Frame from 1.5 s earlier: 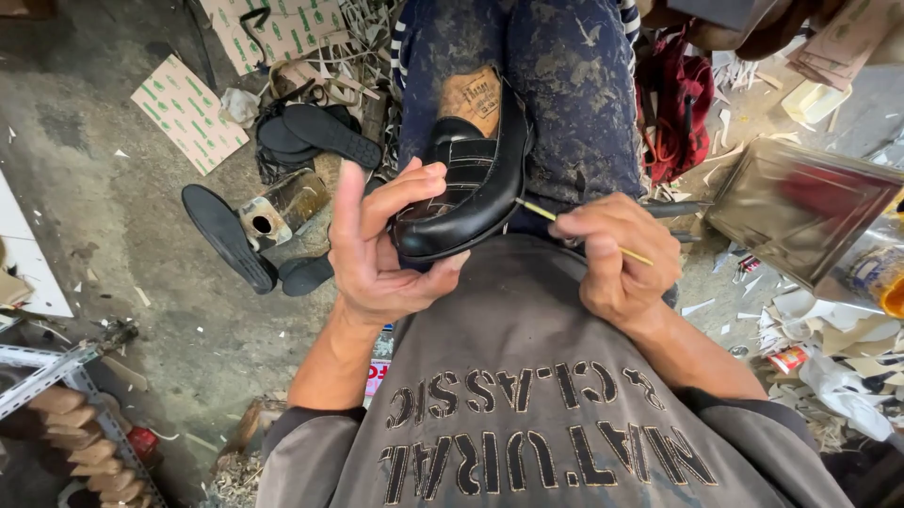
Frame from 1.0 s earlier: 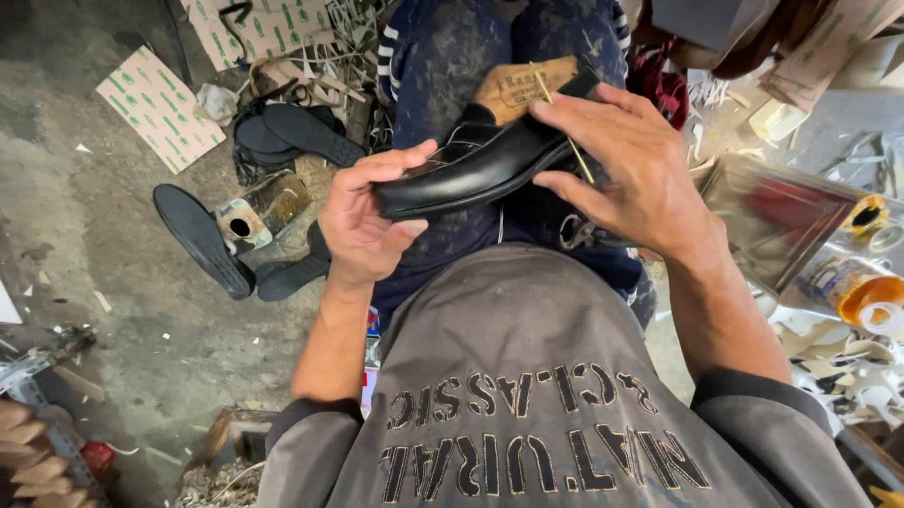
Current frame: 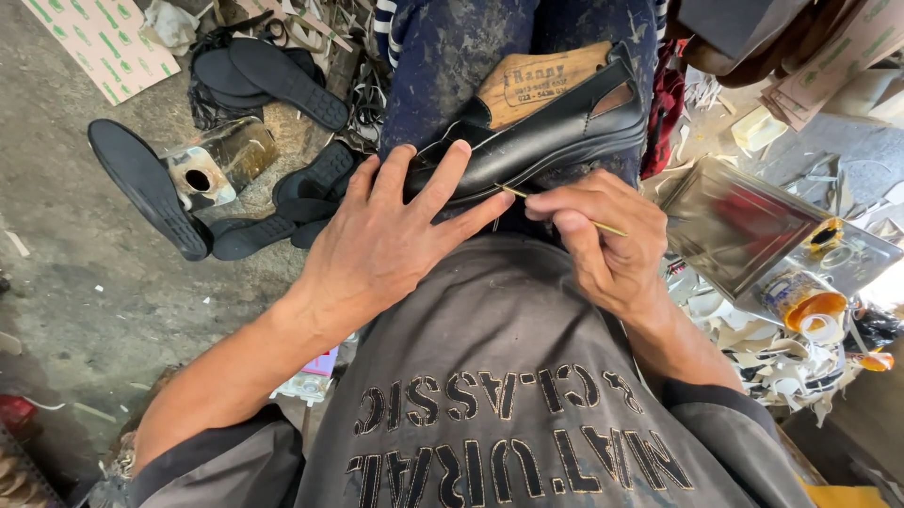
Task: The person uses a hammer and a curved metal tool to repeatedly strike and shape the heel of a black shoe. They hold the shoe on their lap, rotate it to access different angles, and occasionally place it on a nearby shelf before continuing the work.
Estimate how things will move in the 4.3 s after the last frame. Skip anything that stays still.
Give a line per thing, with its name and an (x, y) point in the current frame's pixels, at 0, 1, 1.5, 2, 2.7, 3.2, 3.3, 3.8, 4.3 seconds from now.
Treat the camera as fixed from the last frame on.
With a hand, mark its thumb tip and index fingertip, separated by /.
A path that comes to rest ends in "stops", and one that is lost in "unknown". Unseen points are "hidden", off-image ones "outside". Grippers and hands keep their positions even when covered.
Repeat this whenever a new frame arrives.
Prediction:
black loafer on wooden last: (530, 127) (529, 127) (549, 129) (536, 138) (533, 137) (538, 139) (539, 140) (560, 143) outside
black rubber sole: (544, 167) (543, 165) (553, 172) (539, 180) (539, 182) (542, 183) (544, 185) (561, 183) (747, 56)
thin yellow stick: (562, 210) (689, 167) (669, 104) (737, 178) (718, 182) (694, 156) (686, 151) hidden hidden
left hand: (429, 211)/(505, 191) (383, 201)/(496, 194) (399, 193)/(486, 198) (410, 196)/(492, 203) (414, 195)/(493, 206) (416, 191)/(497, 204) (416, 191)/(497, 205) (460, 229)/(409, 109) outside
right hand: (569, 211)/(534, 202) (707, 159)/(662, 157) (620, 169)/(648, 100) (752, 188)/(705, 151) (738, 179)/(682, 175) (724, 150)/(671, 151) (711, 140)/(655, 143) outside (613, 250)/(640, 234)

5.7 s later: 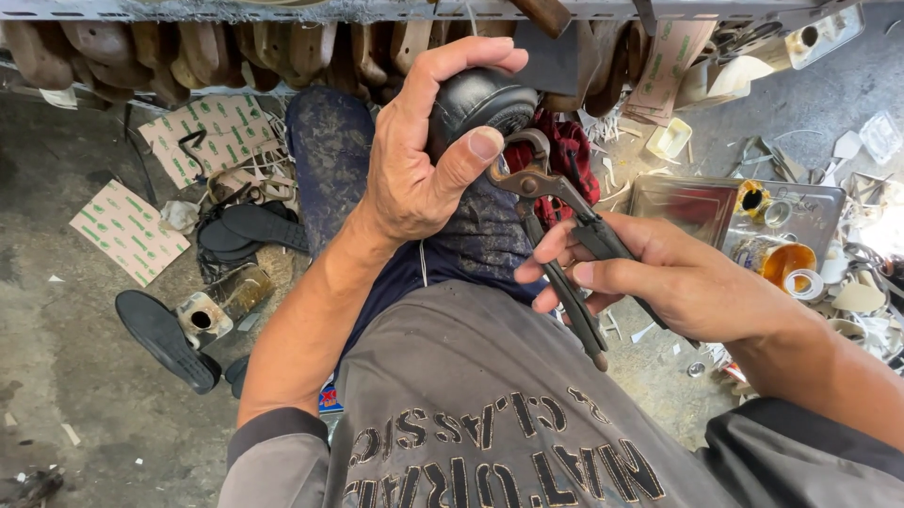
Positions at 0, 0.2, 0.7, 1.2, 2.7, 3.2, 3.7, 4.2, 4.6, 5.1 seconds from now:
black loafer on wooden last: (466, 113) (470, 110) (485, 105) (450, 89) (363, 56) (388, 172) (395, 170) stops
black rubber sole: (504, 120) (508, 117) (517, 109) (486, 117) (385, 78) (400, 176) (370, 172) (364, 207) (280, 227) (237, 230)
metal lasting pincers: (554, 219) (556, 217) (561, 215) (539, 208) (542, 170) outside (584, 153) (496, 269) stops
left hand: (490, 139)/(497, 51) (493, 135)/(502, 48) (505, 127)/(515, 49) (454, 102)/(478, 42) outside (374, 110)/(349, 80) (407, 167)/(313, 114) (335, 220)/(327, 216) (282, 230)/(271, 229) (322, 171)/(286, 150)
right hand: (574, 270)/(541, 256) (577, 268)/(540, 257) (583, 262)/(548, 255) (545, 247)/(552, 241) (548, 204)/(541, 193) (625, 8)/outside (583, 183)/(577, 168) (453, 253)/(436, 200) (437, 211)/(423, 189) (500, 124)/(494, 105)

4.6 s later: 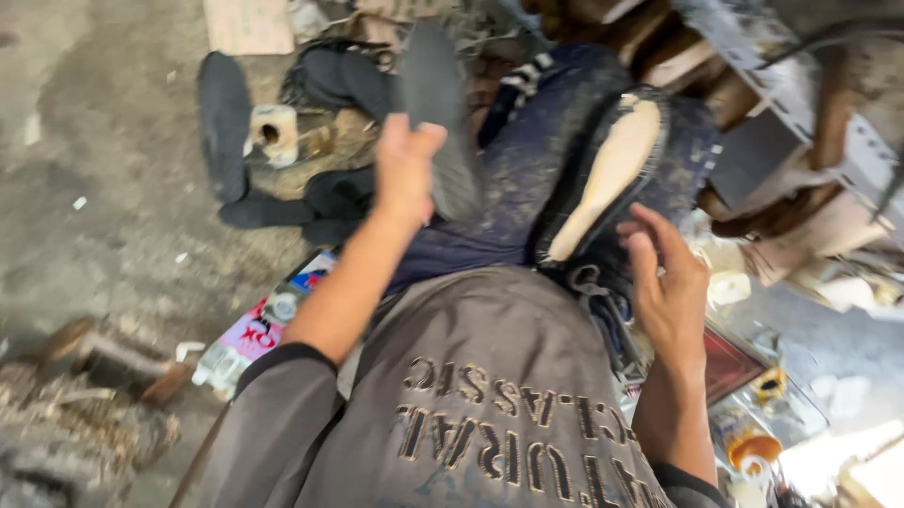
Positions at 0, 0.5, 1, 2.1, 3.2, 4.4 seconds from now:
black loafer on wooden last: (607, 176) (607, 176) (652, 191) (620, 164) (643, 186) (633, 188)
black rubber sole: (438, 120) (387, 90) stops
wooden-handled hammer: (833, 106) (833, 106) (841, 92) (765, 257) (819, 287) (870, 262)
left hand: (443, 126)/(431, 116) (519, 105)/(505, 60) (694, 234)/(743, 176) (731, 207)/(695, 170) (731, 226)/(713, 197) (707, 225)/(696, 194)
right hand: (639, 234)/(635, 205) (738, 204)/(744, 185) (830, 95)/(856, 79) (755, 249)/(729, 243) (795, 283)/(784, 280) (859, 257)/(786, 286)

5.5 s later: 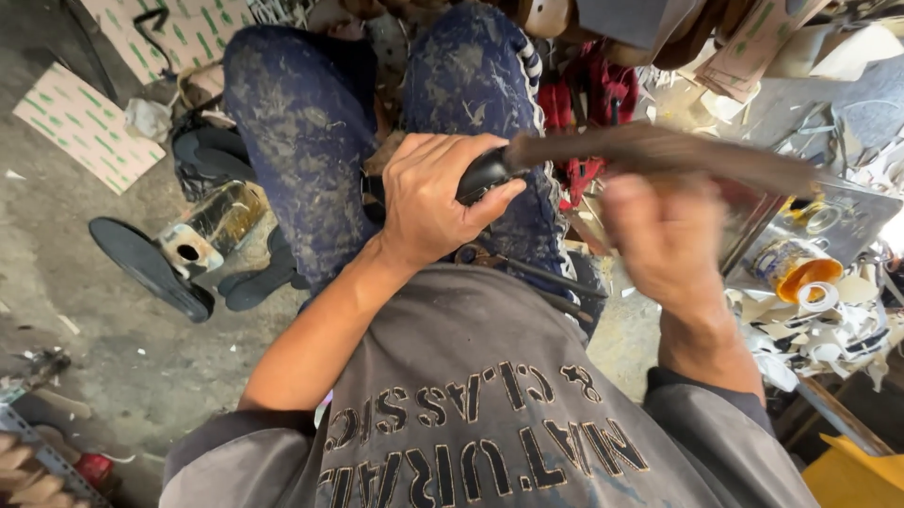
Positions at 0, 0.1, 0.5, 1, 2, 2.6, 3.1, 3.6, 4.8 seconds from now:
black loafer on wooden last: (441, 172) (445, 172) (438, 206) (423, 231) (413, 228) (424, 219) (416, 223) (409, 226) (419, 266)
wooden-handled hammer: (650, 155) (652, 147) (693, 139) (645, 267) (574, 237) (626, 237) (620, 221) (595, 210) outside
left hand: (522, 181)/(500, 151) (522, 175)/(503, 149) (473, 236)/(477, 180) (476, 259)/(468, 208) (471, 267)/(467, 209) (464, 246)/(454, 202) (444, 248)/(439, 199) (435, 260)/(431, 202) (463, 298)/(452, 253)
right hand: (615, 174)/(612, 233) (617, 174)/(603, 216) (663, 166)/(628, 197) (601, 287)/(607, 262) (535, 273)/(563, 250) (584, 261)/(578, 243) (566, 247)/(560, 258) (553, 237)/(546, 290) outside

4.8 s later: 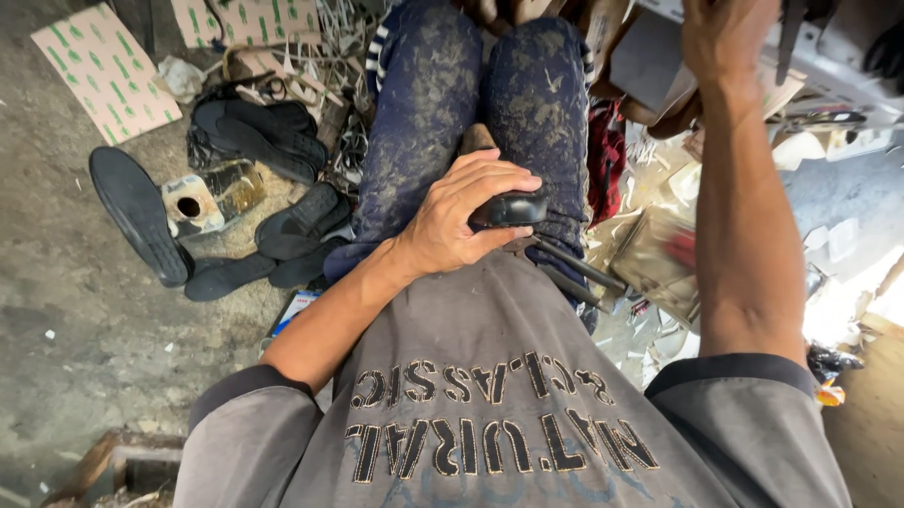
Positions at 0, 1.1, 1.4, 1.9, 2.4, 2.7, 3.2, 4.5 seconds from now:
black loafer on wooden last: (501, 195) (538, 157) (423, 147) (402, 161) (442, 151) (525, 155) (696, 15) hidden
wooden-handled hammer: (727, 14) outside stops
left hand: (535, 230)/(537, 183) (437, 167)/(436, 123) (417, 172)/(413, 114) (384, 191)/(388, 140) (401, 173)/(436, 120) (490, 211)/(474, 111) (471, 157)/(456, 104) (476, 148)/(467, 109)
right hand: (626, 20)/outside (552, 220)/(554, 177) (482, 243)/(476, 179) (555, 195)/(543, 182) (566, 194)/(561, 173) (546, 195)/(545, 143) (731, 117)/(694, 51) outside

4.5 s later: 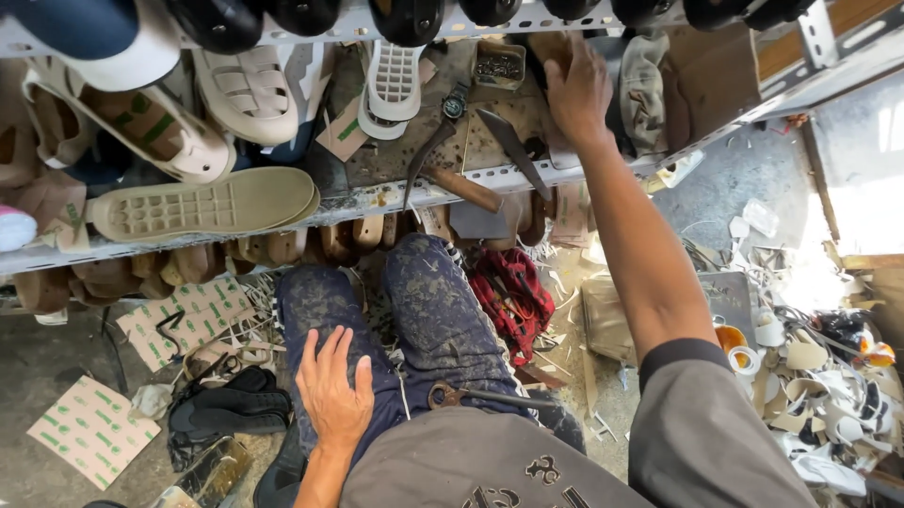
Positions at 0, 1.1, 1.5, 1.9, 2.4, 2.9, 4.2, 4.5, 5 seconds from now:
metal lasting pincers: (483, 397) (483, 397) (478, 388) (503, 385) (454, 376) (455, 380) (479, 454) (462, 442) (429, 427)
black soleless shoe on wooden last: (555, 68) (529, 273) (383, 394) (337, 365) (279, 355) (314, 373) (383, 381) (367, 380) (356, 374)
left hand: (365, 359)/(349, 333) (410, 320)/(381, 264) (429, 397)/(396, 340) (385, 355)/(345, 312) (276, 344)/(266, 300) (354, 368)/(315, 331) (413, 405)/(411, 380) (397, 397)/(391, 368) (381, 401)/(371, 362)
right hand: (551, 62)/(566, 46) (530, 263)/(519, 280) (483, 385)/(493, 375) (508, 369)/(490, 368) (455, 401)/(444, 399) (455, 409)/(446, 389) (499, 496)/outside (481, 480)/(482, 479) (448, 461)/(428, 421)

